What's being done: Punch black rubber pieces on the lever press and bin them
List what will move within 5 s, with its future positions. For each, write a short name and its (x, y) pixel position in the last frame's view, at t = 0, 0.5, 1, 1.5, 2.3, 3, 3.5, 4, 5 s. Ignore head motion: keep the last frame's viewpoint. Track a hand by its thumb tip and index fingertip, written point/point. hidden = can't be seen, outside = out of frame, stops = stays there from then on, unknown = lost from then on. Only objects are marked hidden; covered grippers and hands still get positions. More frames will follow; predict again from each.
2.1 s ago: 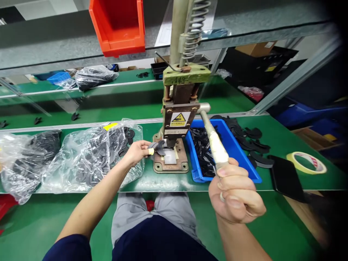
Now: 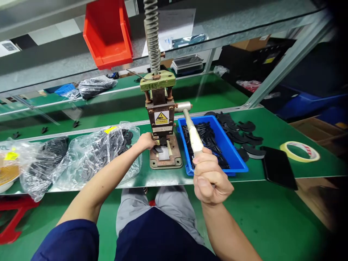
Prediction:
tape-wrapped press lever: (194, 136) (193, 134) (230, 93) stops
black curved rubber piece: (155, 146) (154, 146) (140, 153) (142, 168) (141, 174) (97, 124) (94, 123) (90, 122) (90, 122)
right hand: (198, 175)/(200, 182) (204, 174)/(201, 172) (174, 148)/(175, 142) (153, 171)/(155, 179) (152, 176)/(149, 184) (153, 180)/(154, 181) unknown

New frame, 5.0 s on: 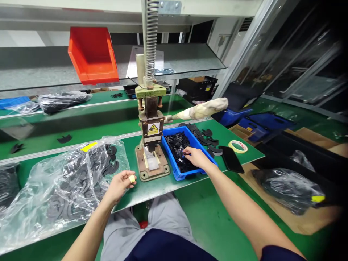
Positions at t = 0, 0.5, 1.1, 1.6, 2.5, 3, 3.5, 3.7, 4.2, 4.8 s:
tape-wrapped press lever: (200, 111) (200, 111) (200, 111) (200, 111) (200, 111) (194, 126) (189, 139) (187, 145) (184, 144) (183, 145)
thin black strip: (183, 153) (165, 184) (160, 193) (159, 193) (148, 157) (151, 155) stops
left hand: (137, 177)/(135, 174) (159, 189)/(158, 183) (158, 196)/(159, 194) (158, 196)/(158, 193) (143, 159)/(146, 160) (144, 159)/(149, 157) (144, 160)/(150, 158) (141, 161)/(146, 159) (117, 171)/(116, 170) (112, 168)/(114, 165)
right hand: (181, 154)/(182, 152) (166, 187)/(162, 184) (161, 196)/(160, 195) (161, 195)/(160, 194) (181, 167)/(179, 166) unknown

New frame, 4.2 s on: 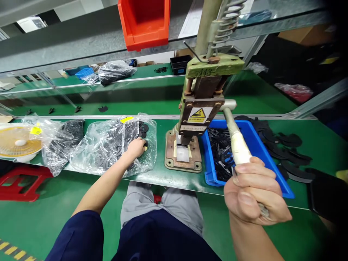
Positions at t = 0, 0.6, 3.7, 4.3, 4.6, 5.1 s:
tape-wrapped press lever: (239, 145) (233, 145) (227, 152) (231, 152) (238, 150) (248, 147)
black curved rubber piece: (145, 144) (143, 140) (178, 148) (177, 146) (174, 146) (171, 145)
left hand: (144, 147)/(144, 146) (141, 143)/(143, 141) (175, 146)/(174, 143) (180, 145)/(175, 144) (176, 141)/(173, 142) (153, 135)/(153, 136)
right hand: (241, 190)/(239, 197) (239, 190)/(239, 196) (241, 193)/(246, 203) (248, 188)/(246, 199) (238, 187)/(244, 198) (234, 186)/(241, 197)

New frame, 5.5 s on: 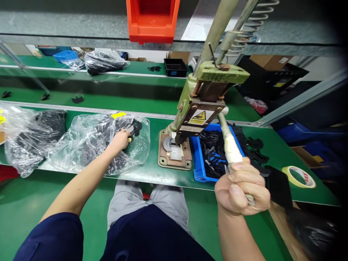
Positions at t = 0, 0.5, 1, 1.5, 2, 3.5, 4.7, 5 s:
tape-wrapped press lever: (232, 147) (230, 147) (230, 146) (230, 147) (230, 146) (230, 147) (229, 146) (261, 137)
black curved rubber piece: hidden hidden (131, 142) (134, 142) (145, 142) (171, 142) (169, 143) (169, 145)
left hand: (129, 139)/(130, 137) (129, 139)/(131, 136) (127, 145)/(128, 142) (128, 145)/(131, 141) (144, 138)/(141, 134) (174, 143)/(173, 137) (173, 144)/(170, 139) (173, 144)/(170, 140)
right hand: (231, 183)/(234, 192) (230, 182)/(233, 190) (231, 183)/(234, 191) (231, 183)/(233, 190) (232, 183)/(234, 190) (230, 183)/(234, 190) (231, 185)/(235, 190) (278, 175)/outside

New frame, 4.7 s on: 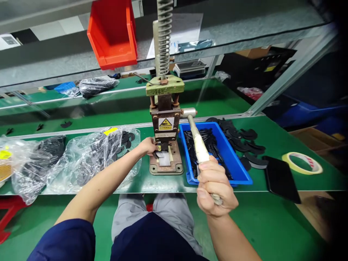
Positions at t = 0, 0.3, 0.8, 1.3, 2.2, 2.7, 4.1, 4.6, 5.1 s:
tape-wrapped press lever: (200, 146) (210, 136) (247, 103) stops
black curved rubber piece: (158, 151) (157, 153) (146, 155) (145, 171) (144, 194) (142, 198) hidden (90, 124) (90, 124)
left hand: (161, 151)/(157, 146) (160, 151)/(157, 148) (148, 159)/(148, 152) (146, 173)/(148, 168) (134, 193)/(141, 192) (137, 196)/(141, 197) unknown
right hand: (198, 186)/(203, 190) (206, 172)/(237, 150) (172, 159)/(174, 153) (151, 173)/(153, 181) (150, 186)/(145, 181) (145, 192)/(142, 191) unknown

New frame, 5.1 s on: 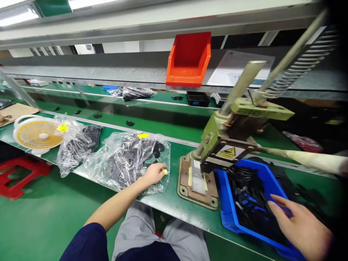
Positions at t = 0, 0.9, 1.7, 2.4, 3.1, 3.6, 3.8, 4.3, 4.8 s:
tape-wrapped press lever: (307, 159) (307, 159) (307, 159) (307, 159) (307, 159) (307, 159) (299, 167) (273, 192) (270, 191)
thin black strip: hidden (252, 199) (203, 227) (200, 228) (197, 173) stops
left hand: (164, 172)/(166, 169) (164, 170)/(165, 168) (199, 227)/(201, 226) (197, 229)/(200, 227) (191, 172)/(194, 174) (189, 175)/(198, 174) (188, 175)/(198, 175) (186, 175)/(193, 174) (154, 165)/(153, 162)
right hand: (265, 201)/(263, 200) (255, 198)/(255, 197) (207, 233)/(206, 227) (204, 236)/(204, 230) (259, 234)/(255, 229) outside unknown

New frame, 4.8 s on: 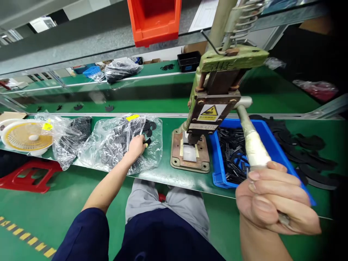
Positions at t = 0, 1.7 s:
black curved rubber piece: (147, 141) (181, 141)
left hand: (145, 144)/(144, 142) (189, 142)/(179, 141)

